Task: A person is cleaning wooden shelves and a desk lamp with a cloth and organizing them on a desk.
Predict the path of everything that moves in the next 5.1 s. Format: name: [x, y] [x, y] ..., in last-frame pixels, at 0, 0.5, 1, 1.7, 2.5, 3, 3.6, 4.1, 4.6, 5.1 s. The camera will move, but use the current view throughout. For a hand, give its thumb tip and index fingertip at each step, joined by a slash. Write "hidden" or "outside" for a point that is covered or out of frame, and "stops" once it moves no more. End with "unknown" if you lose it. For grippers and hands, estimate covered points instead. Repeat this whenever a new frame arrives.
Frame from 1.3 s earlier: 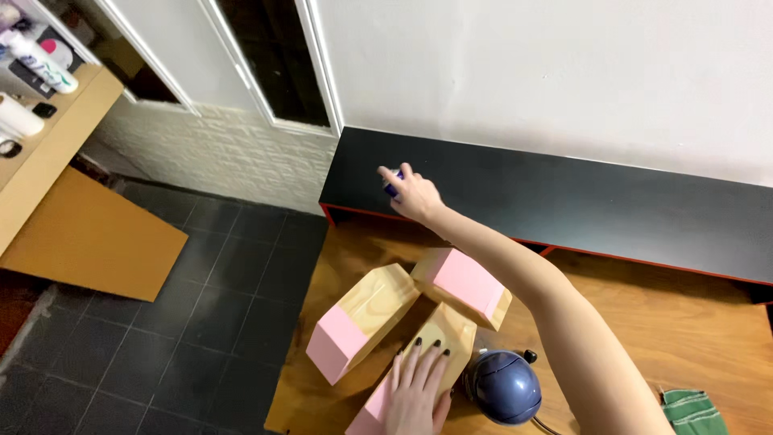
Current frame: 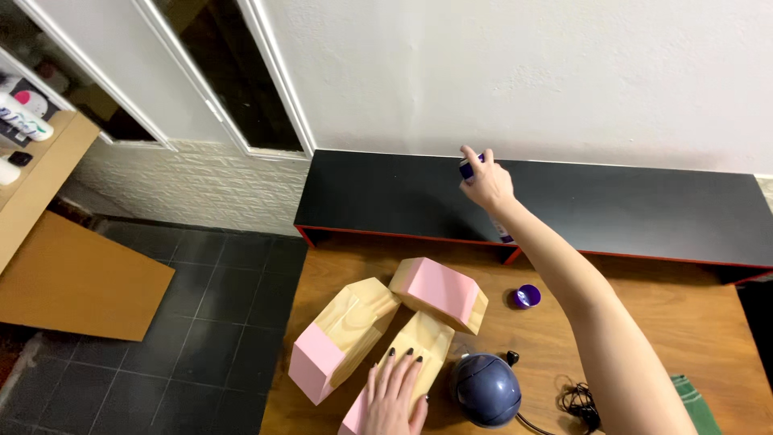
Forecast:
purple spray can: [482, 193] [538, 228] [639, 261] [628, 329] [614, 342] [619, 356] stops
green cloth: [697, 407] [697, 407] [697, 407] [697, 407] [697, 407] [697, 407] outside [693, 434] outside [756, 363]
left hand: [425, 397]/[419, 362] [425, 398]/[420, 362] [429, 396]/[426, 362] [438, 402]/[432, 369] [440, 404]/[435, 371] [441, 403]/[434, 368] [528, 413]/[531, 391] outside outside [761, 326]/outside
right hand: [466, 181]/[463, 149] [501, 239]/[479, 212] [623, 245]/[636, 213] [619, 318]/[656, 306] [602, 338]/[639, 323] [608, 358]/[637, 338] outside outside outside outside

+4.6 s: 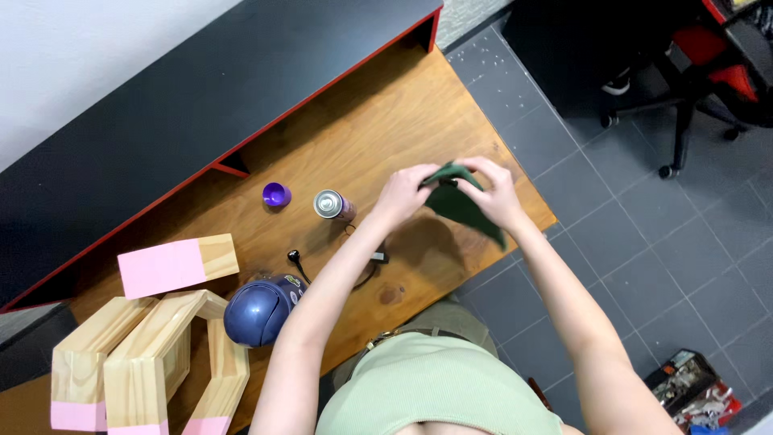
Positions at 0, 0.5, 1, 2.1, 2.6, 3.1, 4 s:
green cloth: [461, 199] [395, 150] [308, 89] [292, 77] [326, 19] [363, 23] [354, 47]
left hand: [434, 185]/[444, 170] [338, 134]/[338, 120] [211, 89]/[209, 68] [281, 171]/[275, 150] [315, 210]/[306, 193] [332, 218]/[311, 193] [332, 217]/[313, 193]
right hand: [454, 182]/[453, 163] [436, 135]/[413, 125] [317, 60]/[276, 68] [250, 112]/[241, 84] [267, 34]/[272, 3] [324, 50]/[314, 22] [317, 63]/[314, 42]

